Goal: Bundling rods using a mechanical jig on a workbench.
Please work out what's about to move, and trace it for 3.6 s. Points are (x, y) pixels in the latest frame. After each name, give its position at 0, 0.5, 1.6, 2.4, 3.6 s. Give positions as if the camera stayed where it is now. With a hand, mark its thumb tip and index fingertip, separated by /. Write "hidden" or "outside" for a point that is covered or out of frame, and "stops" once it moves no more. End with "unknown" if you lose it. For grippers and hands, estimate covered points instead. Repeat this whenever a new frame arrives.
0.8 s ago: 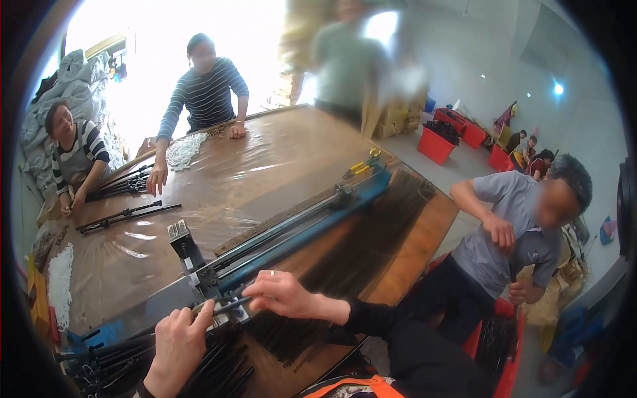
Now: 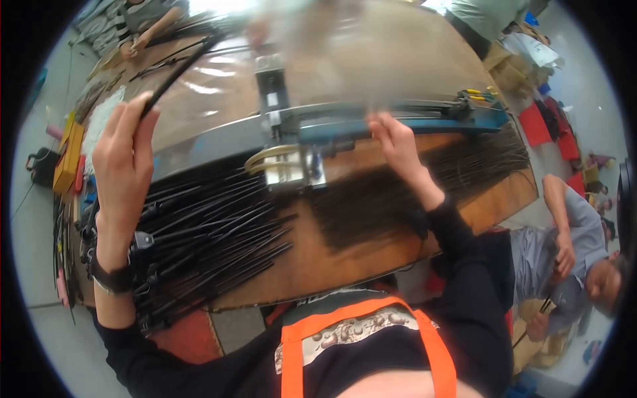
black rod with end fitting: (151, 101) (124, 146) (164, 149) (185, 146) (169, 120)
left hand: (156, 112)/(155, 89) (124, 156)/(120, 137) (233, 133)/(236, 127) (267, 127)/(261, 129) (210, 112)/(210, 106)
right hand: (372, 123)/(369, 115) (277, 84)/(266, 81) (433, 113)/(433, 111) (437, 127)/(432, 113) (342, 216)/(336, 199)

